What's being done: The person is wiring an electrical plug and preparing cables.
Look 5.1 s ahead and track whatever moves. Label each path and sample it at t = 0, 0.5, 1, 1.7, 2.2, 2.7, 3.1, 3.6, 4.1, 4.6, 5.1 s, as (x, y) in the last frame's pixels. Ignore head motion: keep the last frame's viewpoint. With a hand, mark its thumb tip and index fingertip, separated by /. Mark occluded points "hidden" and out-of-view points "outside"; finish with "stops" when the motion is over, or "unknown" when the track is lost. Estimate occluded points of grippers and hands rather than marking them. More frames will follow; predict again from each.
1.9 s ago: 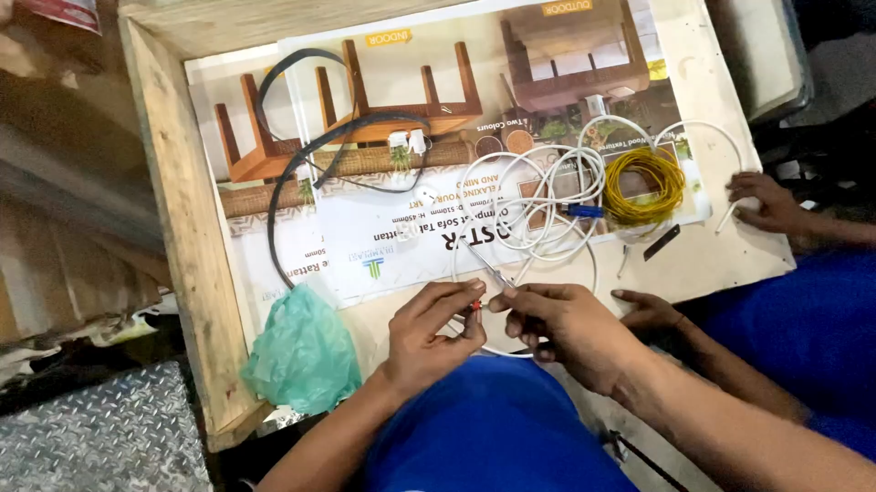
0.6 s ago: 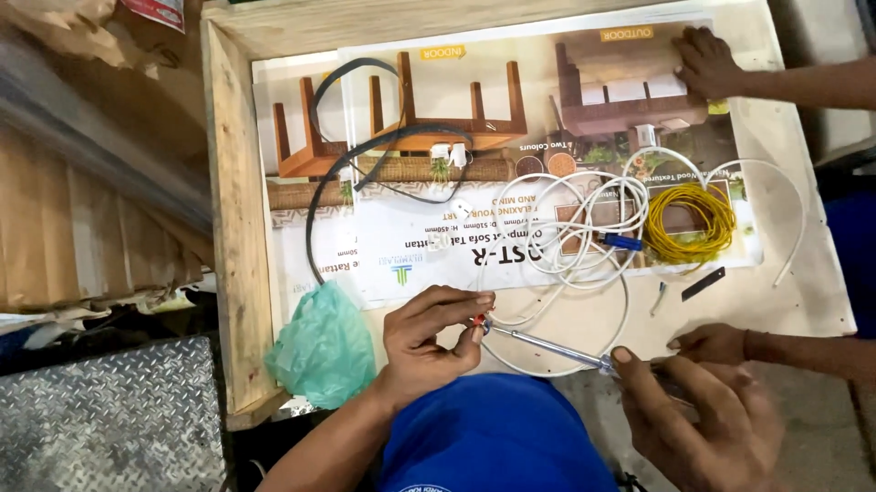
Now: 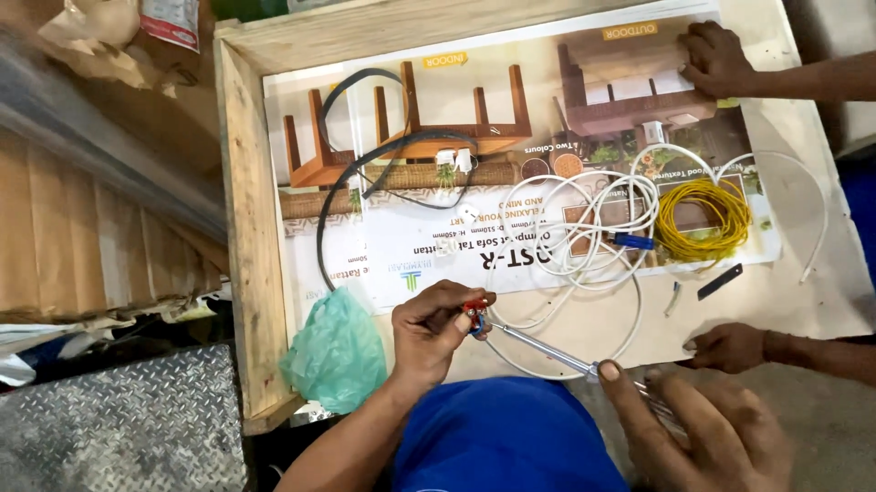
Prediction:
red plug insert with metal pins: (476, 310) (479, 315) (479, 320) (484, 322) stops
left hand: (472, 318)/(477, 292) (479, 324)/(481, 299) (481, 329)/(485, 303) (482, 333)/(492, 306) (489, 332)/(500, 304) (485, 323)/(495, 292) (485, 329)/(495, 300) stops
right hand: (629, 389)/(607, 376) (610, 418)/(591, 383) (632, 420)/(597, 381) (624, 409)/(611, 366) (626, 406)/(593, 362) (632, 415)/(610, 364) (628, 421)/(600, 370) (626, 416)/(600, 368) (634, 424)/(602, 370) (628, 420)/(599, 369) (633, 426)/(599, 372)

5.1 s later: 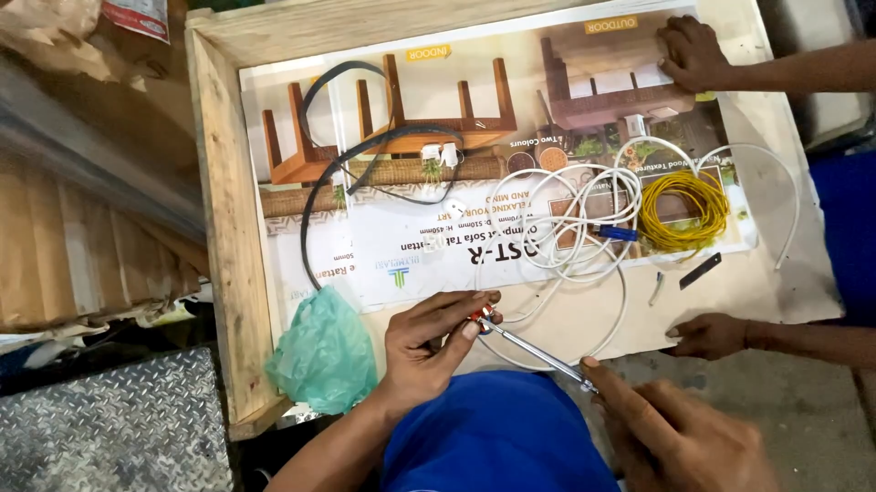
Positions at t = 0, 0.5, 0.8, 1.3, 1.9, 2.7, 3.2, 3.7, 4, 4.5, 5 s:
left hand: (477, 328)/(488, 297) (476, 330)/(489, 303) (477, 330)/(493, 304) (479, 324)/(493, 294) (478, 322)/(490, 297) (467, 318)/(473, 285) (472, 320)/(478, 288) (467, 325)/(478, 294) (468, 329)/(480, 301) (476, 335)/(492, 307) (478, 335)/(493, 310)
right hand: (625, 419)/(591, 367) (613, 437)/(577, 360) (611, 414)/(586, 359) (609, 406)/(591, 354) (606, 391)/(595, 386) (592, 403)/(592, 363) (596, 412)/(590, 369) (596, 413)/(591, 366) (594, 410)/(586, 378) (591, 407)/(575, 352) (582, 400)/(576, 375)

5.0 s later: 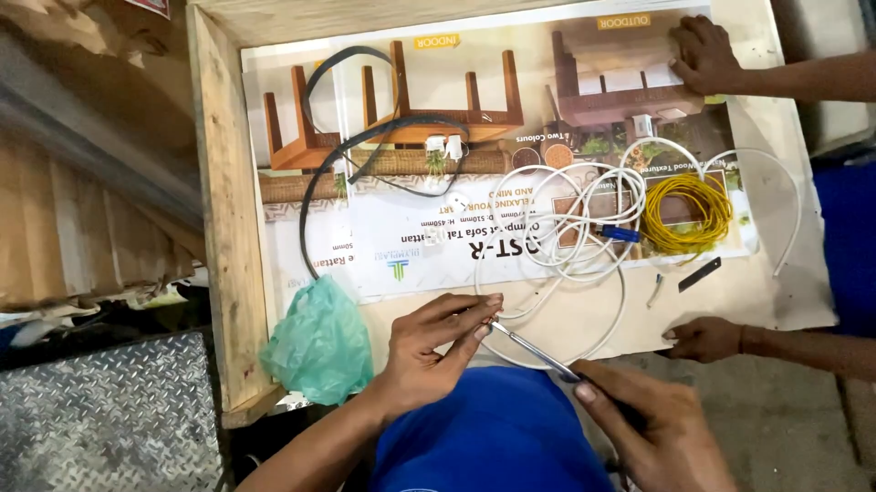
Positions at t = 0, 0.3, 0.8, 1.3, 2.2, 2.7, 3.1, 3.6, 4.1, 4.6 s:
red plug insert with metal pins: (489, 320) (488, 317) (493, 323) (495, 328) (496, 333) (491, 338) (492, 338) (493, 335) (473, 309) (479, 323)
tester screwdriver: (568, 373) (566, 372) (571, 376) (580, 376) (578, 385) (581, 385) (580, 386) (582, 381) (579, 357) (578, 364)
left hand: (483, 331)/(500, 306) (486, 329)/(497, 298) (489, 333)/(504, 307) (485, 341)/(505, 317) (484, 341)/(507, 318) (490, 355)/(505, 323) (493, 352)/(506, 322) (496, 347)/(509, 320) (473, 324)/(480, 285) (480, 334)/(490, 306)
right hand: (585, 399)/(579, 373) (586, 405)/(571, 359) (585, 404)/(579, 376) (596, 401)/(582, 376) (596, 415)/(580, 388) (609, 427)/(579, 383) (600, 424)/(579, 381) (595, 410)/(582, 383) (624, 408)/(587, 356) (614, 419)/(585, 367)

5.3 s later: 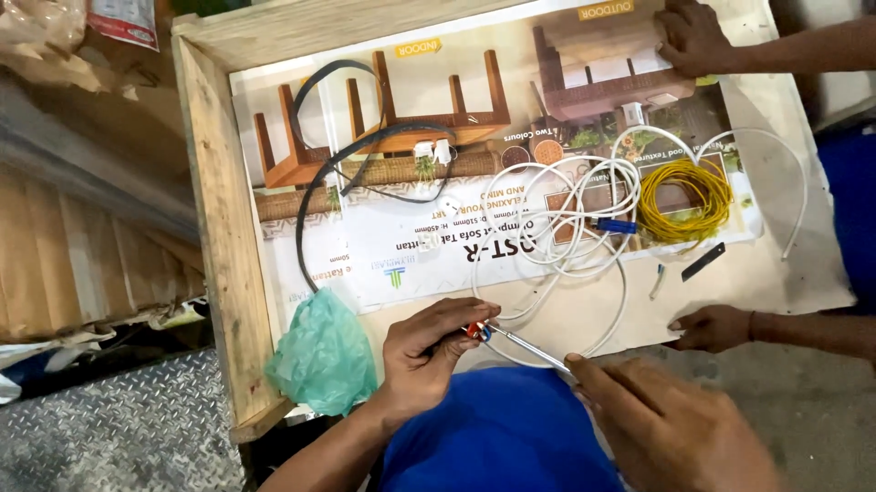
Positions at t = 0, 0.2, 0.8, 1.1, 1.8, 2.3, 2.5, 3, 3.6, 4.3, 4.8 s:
red plug insert with metal pins: (474, 329) (475, 331) (458, 299) (453, 306) (435, 294) (462, 303) (467, 300) (506, 268) (502, 273) (485, 307) (463, 314)
tester screwdriver: (569, 370) (570, 372) (516, 311) (512, 311) (516, 270) (502, 269) stops
white plug casing half: (427, 242) (427, 242) (427, 242) (427, 242) (427, 242) (427, 242) (427, 242) (424, 239) (442, 288) (446, 313) (446, 320)
long white cable: (569, 227) (571, 225) (568, 228) (565, 230) (559, 226) (558, 221) (557, 219) (557, 212) (548, 221) (538, 230) (532, 233)
left hand: (481, 340)/(490, 313) (483, 340)/(490, 310) (459, 316)/(464, 286) (454, 320)/(460, 286) (435, 303)/(433, 279) (464, 312)/(459, 293) (473, 312)/(466, 291) (434, 258)/(422, 220) (455, 308)/(436, 259) (451, 339)/(433, 290) (453, 344)/(455, 297)
right hand: (595, 409)/(574, 361) (600, 413)/(575, 364) (471, 324)/(476, 293) (475, 322)/(477, 312) (517, 276)/(517, 260) (466, 320)/(464, 288) (473, 314)/(470, 286) (503, 276)/(503, 255) (502, 286)/(494, 255) (491, 325)/(495, 294) (481, 320)/(481, 307)

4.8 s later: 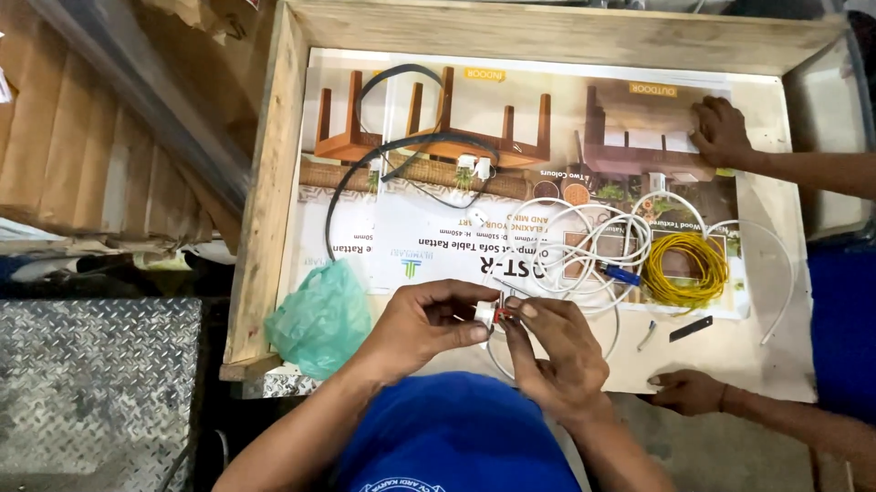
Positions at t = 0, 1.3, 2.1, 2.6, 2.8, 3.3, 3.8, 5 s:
red plug insert with metal pins: (501, 313) (502, 323) (523, 327) (528, 338) (525, 328) (498, 311) (479, 288) (452, 254)
white plug casing half: (486, 313) (490, 322) (507, 326) (507, 338) (508, 325) (506, 314) (491, 302) (471, 258)
left hand: (482, 338)/(492, 298) (492, 354)/(503, 297) (517, 356)/(514, 309) (519, 361)/(522, 306) (511, 346)/(518, 298) (495, 329)/(504, 294) (474, 304)/(484, 270) (461, 271)/(469, 234)
right hand: (511, 325)/(526, 307) (509, 344)/(513, 331) (524, 346)/(531, 332) (525, 364)/(538, 351) (526, 353)/(535, 343) (501, 335)/(533, 290) (515, 332)/(522, 296) (483, 297)/(486, 280)

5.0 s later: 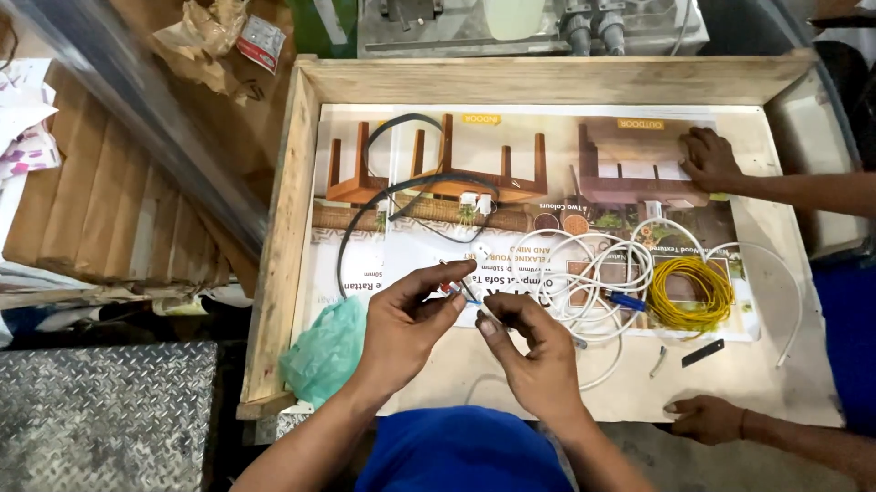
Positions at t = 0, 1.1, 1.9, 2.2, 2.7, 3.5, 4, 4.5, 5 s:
red plug insert with metal pins: (452, 288) (459, 297) (463, 292) (468, 290) (468, 292) (480, 290) (481, 292) (481, 295) (486, 308)
white plug casing half: (469, 291) (478, 292) (483, 294) (488, 295) (489, 295) (497, 295) (499, 296) (501, 299) (498, 303)
left hand: (461, 304)/(467, 269) (476, 317)/(470, 287) (482, 317)/(481, 274) (484, 316)/(487, 267) (476, 316)/(486, 266) (484, 310)/(488, 259) (489, 314)/(492, 258) (491, 314)/(492, 259) (487, 327)/(498, 271)
right hand: (483, 328)/(486, 311) (493, 320)/(498, 310) (494, 320)/(502, 299) (499, 320)/(501, 291) (500, 323)/(503, 292) (505, 318)/(506, 299) (507, 316)/(507, 299) (502, 321)/(510, 290) (504, 321)/(514, 308)

